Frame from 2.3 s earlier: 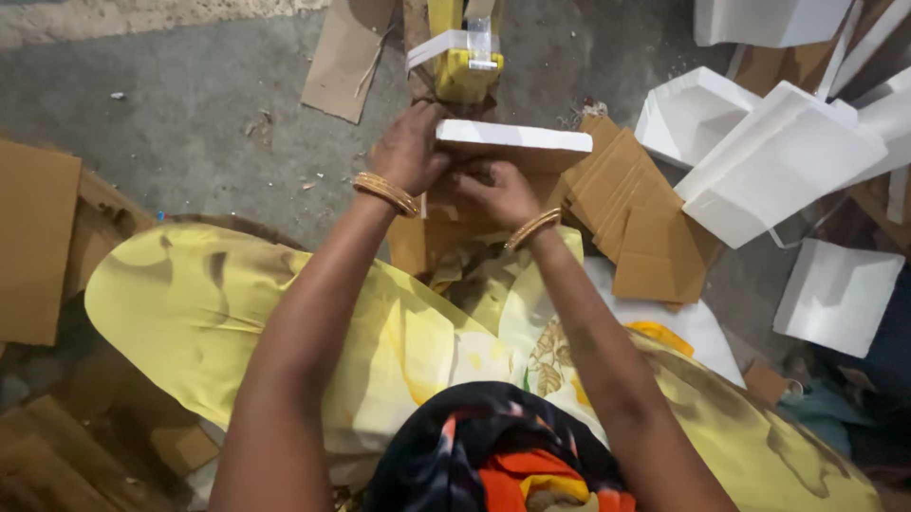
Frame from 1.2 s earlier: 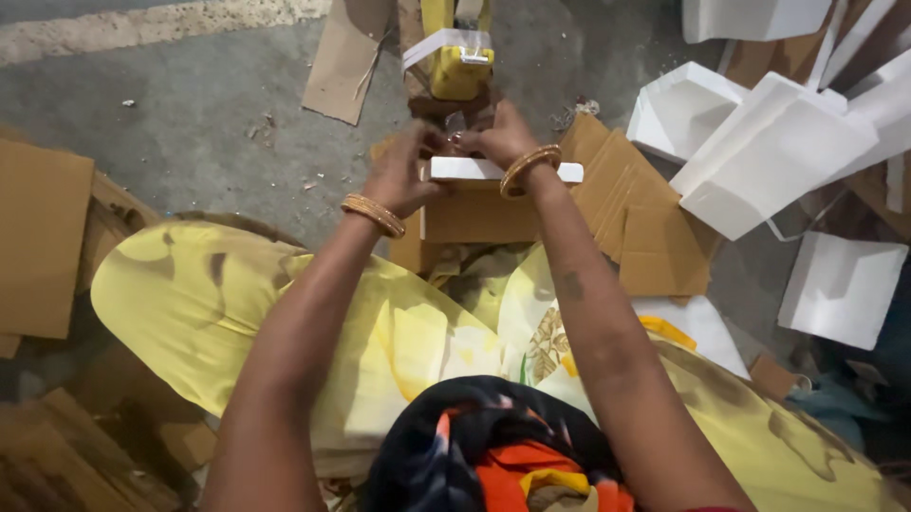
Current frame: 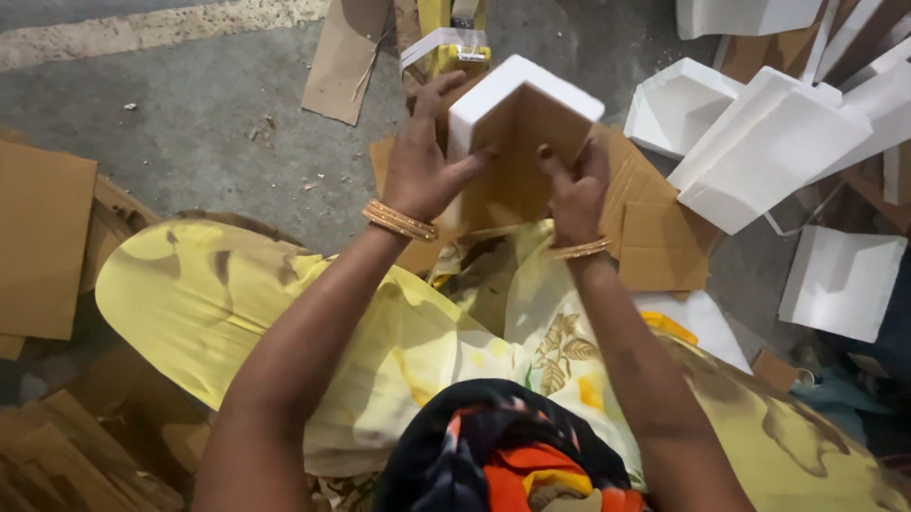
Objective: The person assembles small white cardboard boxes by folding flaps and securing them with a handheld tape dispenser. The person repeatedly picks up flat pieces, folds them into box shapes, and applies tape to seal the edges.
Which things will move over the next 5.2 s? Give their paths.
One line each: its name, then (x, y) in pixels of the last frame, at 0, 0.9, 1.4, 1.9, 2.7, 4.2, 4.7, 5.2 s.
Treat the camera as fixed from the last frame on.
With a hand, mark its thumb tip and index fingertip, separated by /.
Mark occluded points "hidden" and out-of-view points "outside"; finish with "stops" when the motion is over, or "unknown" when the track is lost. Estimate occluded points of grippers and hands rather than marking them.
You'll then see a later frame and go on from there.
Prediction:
white foam corner piece lined with cardboard: (515, 139) (432, 174) (435, 169) (441, 172) (452, 189) (498, 159) (505, 161) (491, 163)
left hand: (488, 156)/(453, 78) (433, 152)/(445, 111) (436, 150)/(442, 122) (433, 151)/(446, 120) (458, 174)/(476, 152) (432, 140)/(441, 124) (461, 144)/(446, 114) (442, 153)/(443, 121)
right hand: (545, 150)/(564, 131) (477, 59)/(483, 64) (478, 166)/(475, 158) (507, 146)/(508, 88) (497, 165)/(484, 149) (467, 178)/(465, 173) (461, 176)/(455, 168) (487, 136)/(495, 107)

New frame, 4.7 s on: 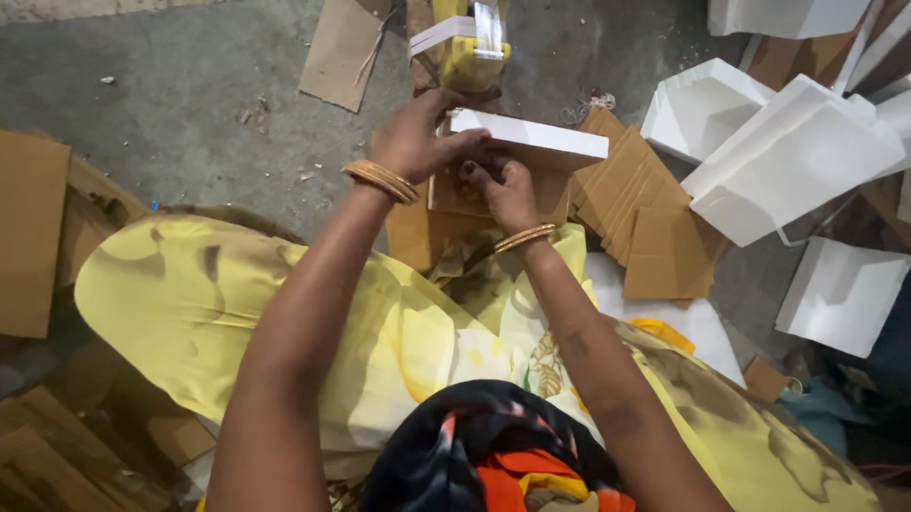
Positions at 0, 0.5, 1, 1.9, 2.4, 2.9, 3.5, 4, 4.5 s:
white foam corner piece lined with cardboard: (520, 156) (506, 159) (503, 182) (505, 199) (541, 180) hidden hidden hidden hidden
white L-shaped foam piece: (794, 165) (794, 165) (794, 165) (794, 165) (794, 165) (794, 165) (812, 211) (713, 154) (471, 252)
large brown cardboard sheet: hidden hidden hidden hidden (484, 187) (484, 187) (484, 187) (472, 186) (471, 166)
left hand: (476, 137)/(461, 102) (454, 143)/(458, 109) (441, 161)/(454, 118) (451, 190)/(457, 150) (453, 210)/(442, 140) (440, 208)/(449, 141) (437, 205)/(454, 130) (436, 186)/(435, 124) (441, 157)/(437, 133)
right hand: (471, 168)/(465, 158) (505, 131)/(516, 99) (480, 113)/(512, 55) (482, 138)/(511, 79) (610, 178)/(610, 155) (667, 84)/(733, 12) (823, 236)/(869, 214) (766, 242)/(817, 192) (533, 281)/(507, 264)

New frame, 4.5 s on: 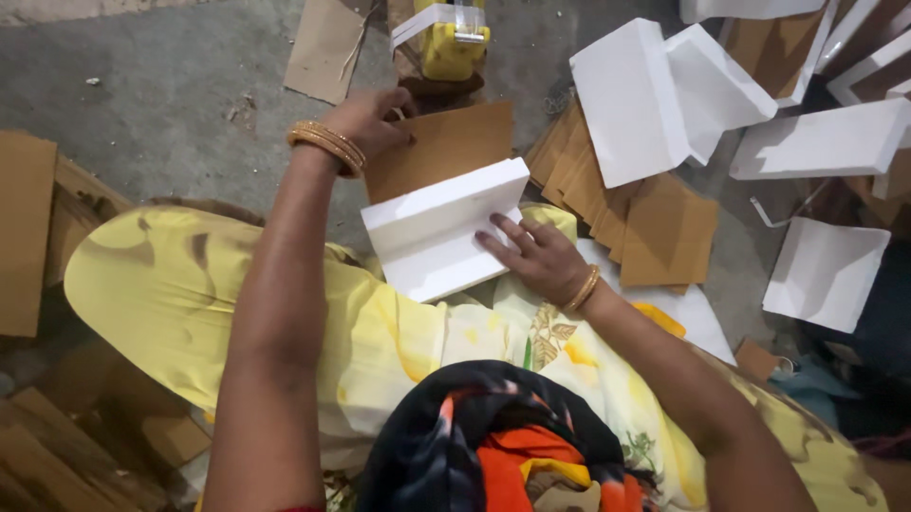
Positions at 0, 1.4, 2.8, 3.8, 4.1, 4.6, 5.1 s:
white L-shaped foam piece: (447, 230) (450, 171) (453, 153) (460, 151) (456, 152) (453, 121) (441, 126)
large brown cardboard sheet: (441, 146) (445, 113) (467, 100) (474, 98) (463, 97) hidden hidden
small brown folded cardboard sheet: (669, 239) (669, 239) (669, 239) (668, 220) (669, 226) (450, 175) (441, 168)
left hand: (411, 139)/(406, 117) (426, 163)/(399, 66) (431, 146)/(428, 107) (432, 146)/(428, 105) (431, 145)/(427, 101) (441, 140)/(427, 103) (414, 135)/(418, 112)
right hand: (507, 251)/(479, 235) (476, 165)/(511, 111) (627, 131)/(651, 91) (673, 245)/(691, 204) (704, 223)/(704, 215) (486, 187)/(478, 172) (463, 146)/(472, 93)

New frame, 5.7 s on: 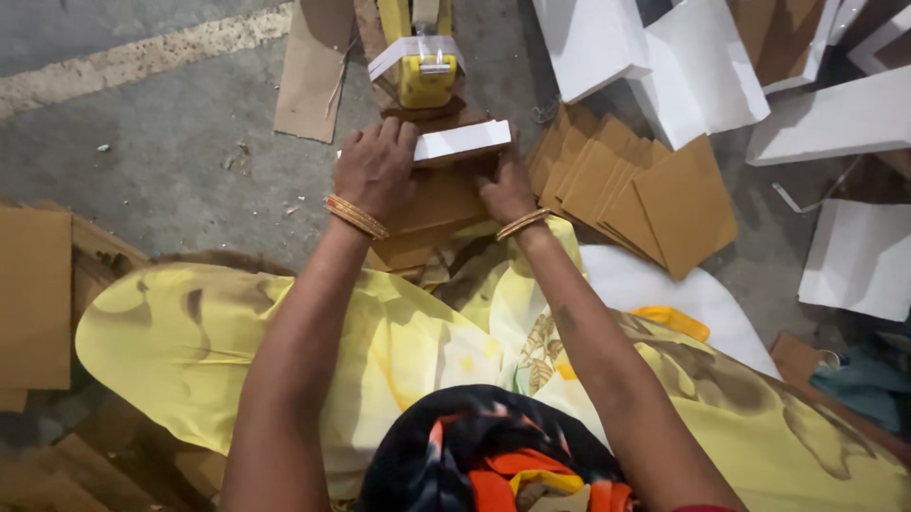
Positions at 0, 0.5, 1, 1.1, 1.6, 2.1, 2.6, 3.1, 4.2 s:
white L-shaped foam piece: (441, 145) (404, 149) (402, 144) (402, 143) (407, 140) (408, 145) (425, 160) (433, 167) (466, 151)
small brown folded cardboard sheet: (441, 192) (425, 195) (412, 190) (408, 193) (417, 188) (417, 193) (427, 206) (430, 217) (454, 202)
left hand: (410, 166)/(408, 139) (385, 161)/(385, 134) (386, 157)/(387, 135) (388, 153)/(388, 134) (394, 158)/(391, 127) (379, 153)/(391, 130) (403, 162)/(414, 141) (414, 169)/(427, 150) (390, 160)/(400, 132)
right hand: (469, 175)/(495, 121) (476, 148)/(467, 110) (452, 100)/(454, 110) (449, 174)/(448, 173) (462, 155)/(470, 153) (473, 126)/(483, 62) (456, 136)/(461, 82) (498, 142)/(501, 116) (478, 43)/(475, 52)

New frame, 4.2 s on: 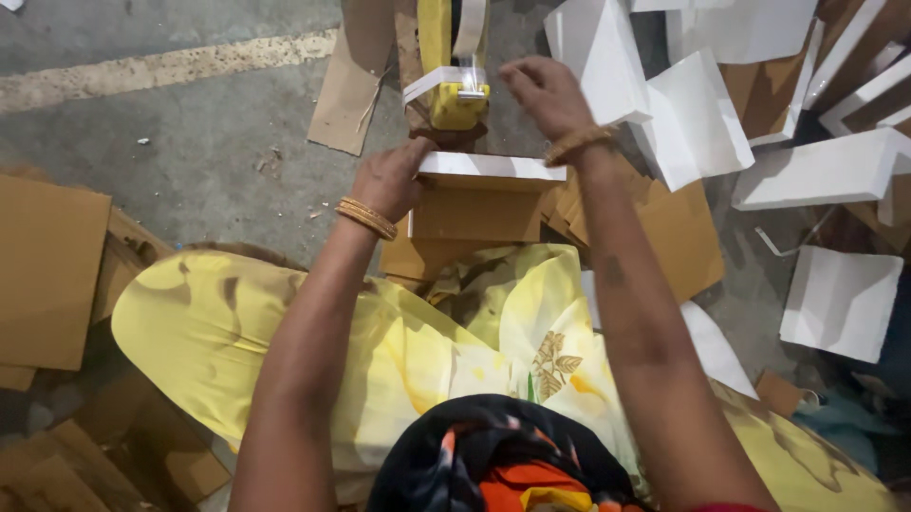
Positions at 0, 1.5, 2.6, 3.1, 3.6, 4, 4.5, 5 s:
white L-shaped foam piece: (487, 171) (489, 162) (491, 200) (489, 184) (444, 153) (439, 168) (439, 168) (435, 156)
small brown folded cardboard sheet: (480, 210) (480, 209) (483, 239) (478, 230) (456, 192) (446, 211) (446, 212) (441, 200)
left hand: (416, 174)/(429, 148) (434, 181)/(440, 148) (450, 222)/(456, 184) (458, 210)/(444, 156) (423, 166)/(429, 143) (422, 171)/(428, 142) (424, 173)/(425, 150) (416, 164)/(421, 145)
right hand: (507, 77)/(502, 85) (465, 146)/(496, 88) (461, 169)/(473, 112) (509, 201)/(497, 163) (489, 239)/(486, 217) (519, 110)/(514, 101) (472, 66)/(469, 84) (474, 199)/(470, 198)

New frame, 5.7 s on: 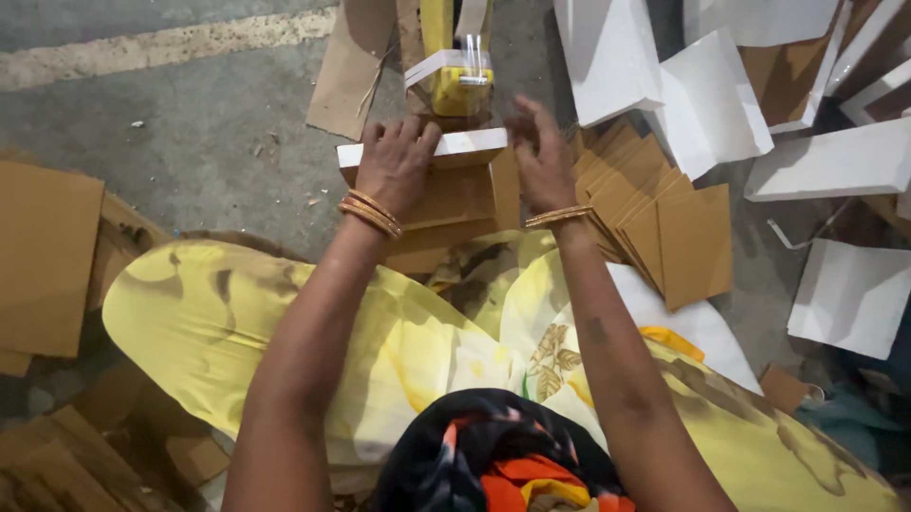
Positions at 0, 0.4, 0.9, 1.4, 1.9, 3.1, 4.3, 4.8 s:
white L-shaped foam piece: (444, 146) (441, 145) (468, 186) (469, 179) (500, 160) (520, 147) (503, 189) (500, 188)
small brown folded cardboard sheet: (448, 192) (450, 192) (459, 224) (459, 225) (491, 199) (524, 189) (494, 227) (484, 228)
left hand: (418, 153)/(430, 134) (422, 155)/(431, 129) (449, 183)/(464, 164) (448, 178)/(464, 156) (421, 161)/(436, 142) (462, 166)/(456, 135) (458, 205)/(454, 164) (450, 208)/(454, 170)
right hand: (514, 143)/(513, 96) (463, 106)/(482, 47) (506, 180)/(498, 152) (506, 208)/(497, 169) (552, 109)/(526, 75) (468, 187)/(460, 174) (467, 157)/(474, 103) (458, 153)/(483, 129)

